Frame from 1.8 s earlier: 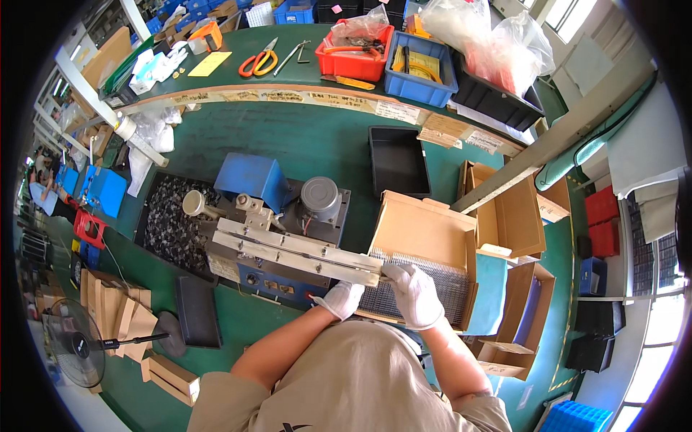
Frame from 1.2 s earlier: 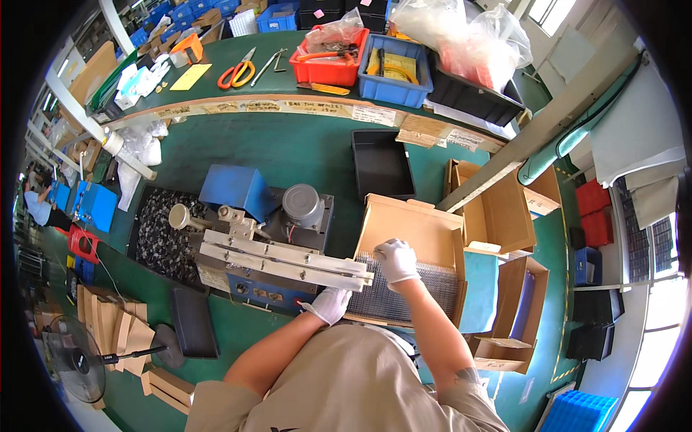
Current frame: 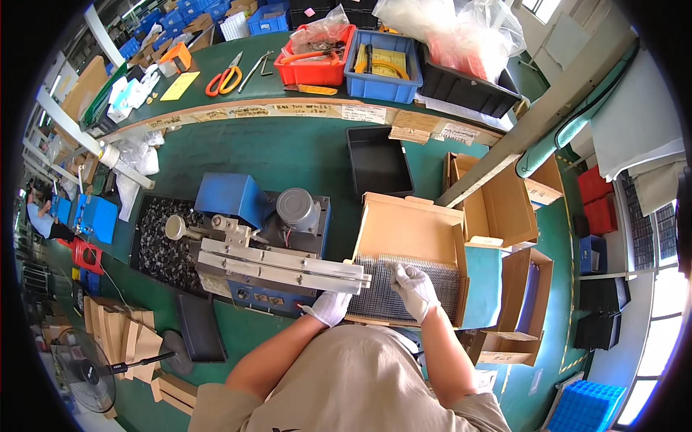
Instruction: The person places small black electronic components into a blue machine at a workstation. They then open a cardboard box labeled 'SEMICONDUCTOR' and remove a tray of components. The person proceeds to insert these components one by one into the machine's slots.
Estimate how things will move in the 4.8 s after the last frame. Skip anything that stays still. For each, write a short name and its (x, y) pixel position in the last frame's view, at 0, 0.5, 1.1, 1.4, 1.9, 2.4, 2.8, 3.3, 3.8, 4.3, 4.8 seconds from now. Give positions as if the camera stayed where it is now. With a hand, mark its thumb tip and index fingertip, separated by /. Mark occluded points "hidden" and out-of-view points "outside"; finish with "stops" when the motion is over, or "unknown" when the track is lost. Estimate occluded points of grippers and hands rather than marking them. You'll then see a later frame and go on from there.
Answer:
small black electronic components: (396, 276) (394, 282) (379, 281) hidden hidden hidden hidden hidden hidden hidden hidden
small black electronic components: hidden hidden hidden hidden hidden (388, 260) (402, 280) (398, 289) (396, 292) (381, 280) hidden
left hand: (351, 298)/(353, 276) (343, 284)/(353, 267) (349, 289)/(355, 271) (352, 292)/(357, 273) (352, 290)/(359, 272) (351, 290)/(356, 274) (349, 295)/(352, 275) (350, 297)/(352, 276) (358, 299)/(355, 276) stops
right hand: (396, 267)/(387, 271) (389, 287)/(386, 274) (384, 288)/(376, 275) (370, 285)/(364, 275) (390, 254)/(392, 251) (392, 250)/(393, 251) (401, 269)/(398, 273) (398, 294)/(397, 277) (405, 279)/(394, 285) (381, 281)/(377, 268) (376, 279)/(373, 259)

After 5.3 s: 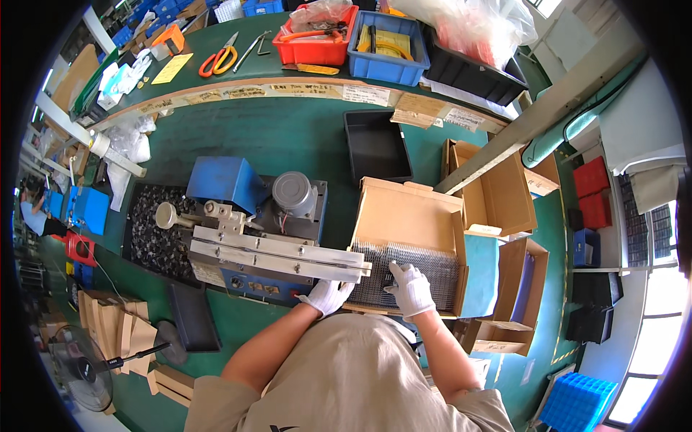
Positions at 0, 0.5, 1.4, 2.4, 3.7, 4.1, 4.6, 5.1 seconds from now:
small black electronic components: hidden hidden hidden hidden (390, 284) (372, 271) (387, 269) (373, 271)
right hand: (390, 283)/(393, 267) (396, 281)/(403, 276) (413, 272)/(411, 265) (386, 263)/(382, 248) (397, 275)/(390, 274) (385, 274)/(376, 269) (397, 274)/(388, 241) (392, 277)/(371, 242)

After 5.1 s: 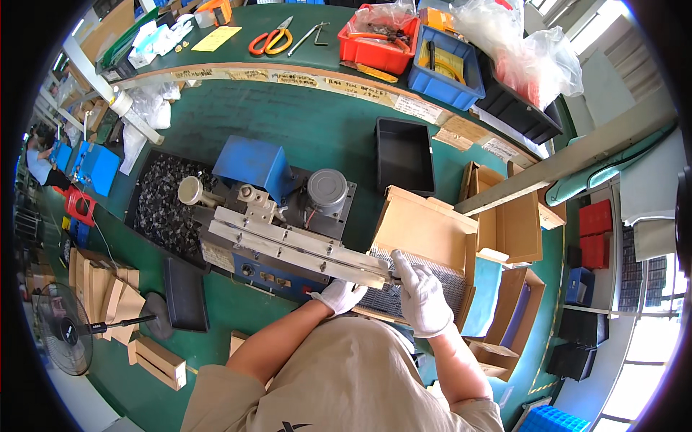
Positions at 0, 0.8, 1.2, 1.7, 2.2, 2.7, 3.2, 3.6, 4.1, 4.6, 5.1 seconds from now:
small black electronic components: hidden hidden hidden hidden (418, 289) (400, 278) (379, 275) hidden hidden hidden hidden
left hand: (364, 289)/(368, 275) (362, 290)/(365, 275) (361, 283)/(366, 273) (356, 278)/(363, 269) (356, 286)/(365, 269) (359, 287)/(360, 276) (364, 289)/(366, 277) (370, 310)/(367, 306) (450, 342)/(436, 338) (448, 338)/(428, 333) (384, 294)/(373, 293)
right hand: (410, 288)/(399, 252) (401, 281)/(400, 256) (387, 295)/(401, 287) (410, 286)/(407, 279) (411, 294)/(406, 283) (412, 284)/(403, 263) (391, 281)/(383, 261) (461, 261)/(448, 249) (447, 280)/(459, 263) (510, 293)/(491, 259) (412, 252)/(415, 246)

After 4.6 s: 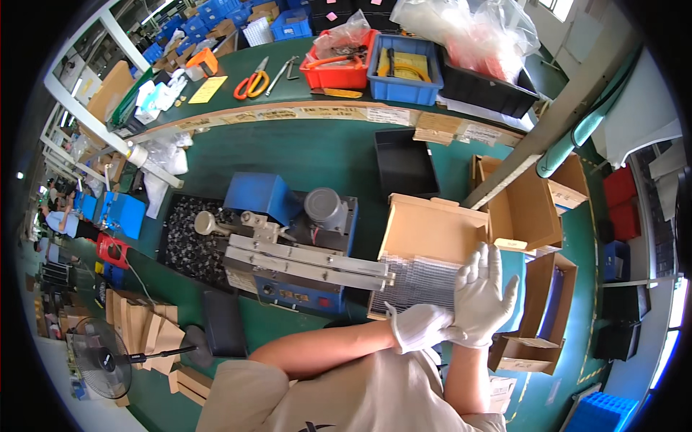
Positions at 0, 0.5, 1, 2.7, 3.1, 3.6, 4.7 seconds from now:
left hand: (460, 334)/(442, 332) (397, 297)/(389, 298) (398, 289)/(399, 281) (402, 285)/(405, 299) (399, 286)/(406, 290) (407, 286)/(404, 295) (395, 281)/(407, 286)
right hand: (517, 279)/(493, 247) (425, 254)/(428, 248) (422, 258)/(427, 254) (413, 296)/(414, 286) (406, 298)/(406, 281) (414, 295)/(409, 286) (409, 285)/(411, 276)

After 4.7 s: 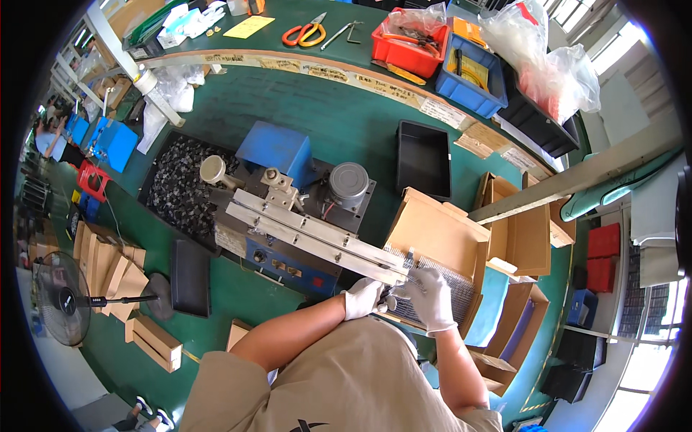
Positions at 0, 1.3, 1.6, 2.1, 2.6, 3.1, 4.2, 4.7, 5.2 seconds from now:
small black electronic components: (395, 292) hidden (404, 275) hidden hidden hidden hidden hidden hidden
left hand: (393, 276)/(403, 283) (395, 281)/(404, 287) (394, 280)/(399, 286) (395, 289)/(403, 278) (397, 283)/(403, 284) (394, 279)/(397, 287) (389, 278)/(406, 283) (386, 279)/(392, 278) (382, 287)/(382, 270)
right hand: (410, 283)/(413, 274) (424, 281)/(420, 262) (407, 279)/(407, 268) (416, 280)/(416, 275) (417, 284)/(420, 271) (415, 281)/(415, 273) (402, 294)/(406, 288) (413, 279)/(413, 270) (432, 256)/(435, 250)

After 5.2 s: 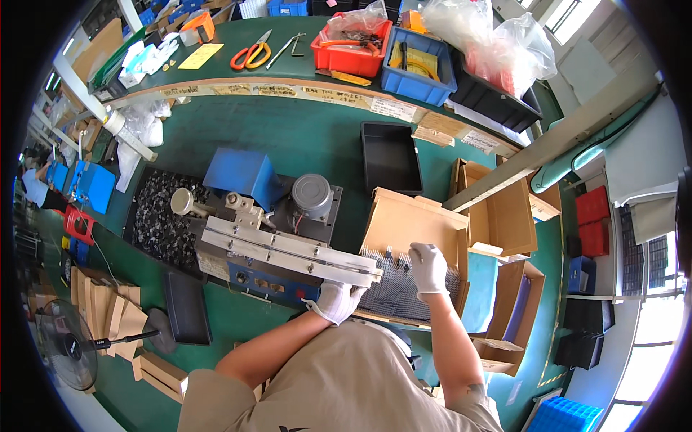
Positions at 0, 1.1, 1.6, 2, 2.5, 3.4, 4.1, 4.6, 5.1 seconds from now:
small black electronic components: hidden (406, 274) (399, 278) (387, 274) (390, 276) (396, 280) hidden hidden hidden
small black electronic components: hidden hidden hidden hidden hidden hidden hidden (404, 267) (408, 280)
left hand: (365, 290)/(363, 273) (353, 290)/(353, 268) (353, 287)/(355, 277) (351, 286)/(351, 282) (356, 287)/(358, 277) (356, 286)/(361, 272) stops
right hand: (411, 252)/(412, 246) (411, 263)/(408, 263) (404, 279)/(395, 277) (391, 276)/(389, 268) (384, 273)/(389, 254) (394, 283)/(396, 269) (414, 255)/(418, 247) (407, 271)/(407, 262) (401, 280)/(400, 279)

